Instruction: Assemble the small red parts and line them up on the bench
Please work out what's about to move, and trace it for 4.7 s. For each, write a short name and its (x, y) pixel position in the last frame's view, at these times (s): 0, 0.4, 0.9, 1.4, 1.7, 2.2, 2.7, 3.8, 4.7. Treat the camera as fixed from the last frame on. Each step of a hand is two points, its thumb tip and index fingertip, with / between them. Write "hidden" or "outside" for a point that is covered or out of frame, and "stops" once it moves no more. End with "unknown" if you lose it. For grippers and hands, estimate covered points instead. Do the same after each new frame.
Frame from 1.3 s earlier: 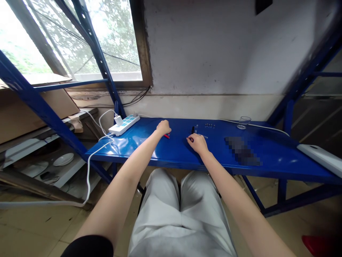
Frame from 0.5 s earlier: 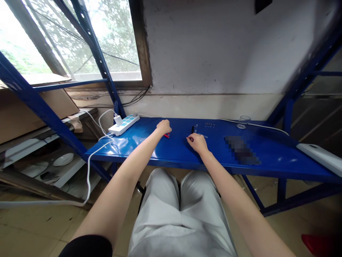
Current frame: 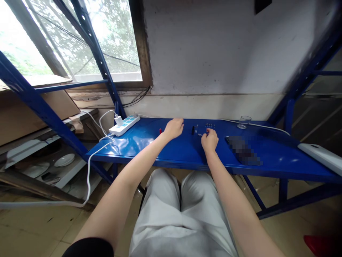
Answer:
small black cylindrical part: (192, 131) (193, 130) (193, 130) (188, 133) (184, 134) (182, 133) (183, 133) (187, 133) (172, 133)
small screwdriver: (201, 135) (200, 134) (200, 133) (199, 132) (192, 133) (192, 132) (191, 133) (192, 134) hidden
left hand: (183, 125)/(182, 123) (192, 137)/(194, 127) (192, 135)/(195, 129) (188, 134)/(189, 132) (184, 135)/(184, 133) (182, 134)/(182, 133) (182, 133)/(183, 132) (189, 134)/(186, 132) (172, 132)/(174, 130)
right hand: (207, 135)/(206, 129) (201, 139)/(199, 133) (201, 137)/(199, 138) (200, 132)/(200, 132) (196, 132)/(197, 133) (197, 130)/(199, 132) (195, 131)/(196, 133) (193, 133)/(194, 134) (190, 134)/(190, 136)

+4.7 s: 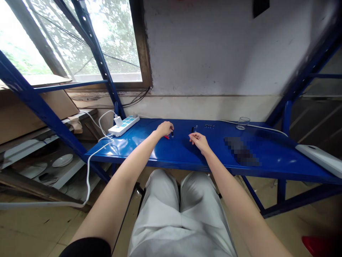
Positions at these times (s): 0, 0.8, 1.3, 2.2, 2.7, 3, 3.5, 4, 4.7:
small black cylindrical part: (192, 129) (192, 129) (192, 129) (192, 129) (191, 129) (186, 131) (185, 135) stops
left hand: (171, 132)/(174, 131) (172, 132)/(175, 131) (173, 132)/(175, 131) (186, 133)/(188, 134) (184, 135)/(187, 137) (183, 135)/(185, 130) (183, 137)/(186, 134) (182, 134)/(183, 132) (183, 133)/(182, 132)
right hand: (189, 135)/(190, 137) (189, 136)/(189, 137) (189, 135)/(190, 138) (200, 133)/(201, 131) (190, 133)/(193, 134) (187, 133)/(188, 135) (187, 136)/(186, 137) (188, 137)/(188, 138) (190, 137)/(188, 137)

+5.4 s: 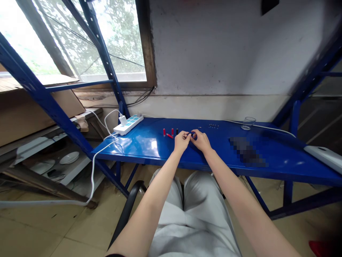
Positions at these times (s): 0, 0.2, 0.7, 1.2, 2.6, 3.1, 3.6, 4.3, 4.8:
small black cylindrical part: (190, 133) (190, 134) (184, 132) (181, 133) (181, 131) (181, 131) (181, 132) (186, 132) (191, 133)
left hand: (190, 135)/(189, 135) (190, 134)/(189, 133) (167, 130)/(173, 132) (170, 130)/(175, 133) (182, 132)/(181, 139) unknown
right hand: (191, 137)/(191, 133) (191, 136)/(191, 135) (182, 137)/(184, 137) (181, 138)/(183, 136) (194, 137)/(192, 138) (182, 138)/(184, 137) (180, 136)/(182, 137) (199, 130)/(196, 129) (198, 130)/(195, 137)

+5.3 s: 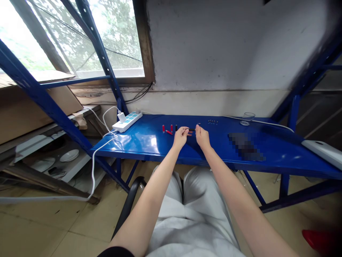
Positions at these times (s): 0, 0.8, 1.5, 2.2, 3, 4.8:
small black cylindrical part: (190, 129) (187, 130) (184, 130) (182, 129) (195, 127) (195, 125)
left hand: (189, 129)/(189, 129) (186, 127)/(186, 136) (182, 126)/(183, 133) (183, 126)/(183, 131) (184, 128)/(185, 131) (173, 119)/(174, 120)
right hand: (197, 126)/(195, 133) (195, 127)/(194, 135) (191, 131)/(190, 129) (194, 130)/(192, 130) (194, 128)/(196, 130) (197, 127)/(197, 125)

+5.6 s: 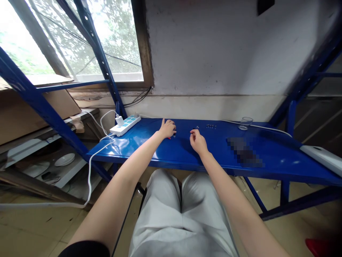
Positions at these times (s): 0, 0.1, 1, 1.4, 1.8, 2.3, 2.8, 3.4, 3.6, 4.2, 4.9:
small black cylindrical part: (175, 132) (175, 132) (182, 131) (184, 135) stops
left hand: (176, 132)/(176, 132) (175, 132)/(176, 132) (181, 134)/(183, 131) (184, 136)/(185, 134) (184, 136)/(185, 133) (183, 136)/(185, 133) (182, 134)/(184, 134) (181, 132)/(181, 139) (181, 132)/(180, 140) (182, 134)/(183, 133) (182, 134)/(183, 133)
right hand: (192, 136)/(190, 133) (192, 136)/(190, 133) (191, 133)/(190, 133) (190, 134)/(190, 140) (190, 134)/(189, 139) (191, 134)/(190, 138) (189, 134)/(189, 139) (188, 135)/(188, 140) (188, 134)/(188, 140) (189, 135)/(189, 133) (190, 134)/(189, 137)

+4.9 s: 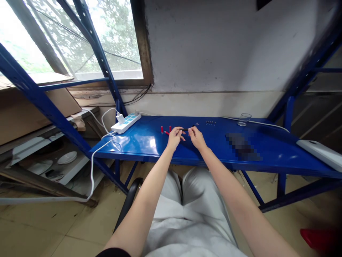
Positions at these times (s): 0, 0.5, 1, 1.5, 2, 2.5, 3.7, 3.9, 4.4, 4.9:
left hand: (183, 130)/(183, 129) (182, 130)/(183, 131) (180, 129)/(179, 135) (180, 128)/(181, 133) (182, 130)/(184, 129) (182, 130)/(183, 133) (176, 128)/(179, 132) (176, 128)/(178, 131) (181, 130)/(182, 132) (185, 131)/(185, 131)
right hand: (190, 130)/(189, 133) (190, 129)/(189, 134) (189, 130)/(188, 135) (189, 130)/(187, 131) (191, 129)/(190, 135) (191, 129)/(190, 135) (187, 132)/(186, 130) (186, 133)/(184, 132) stops

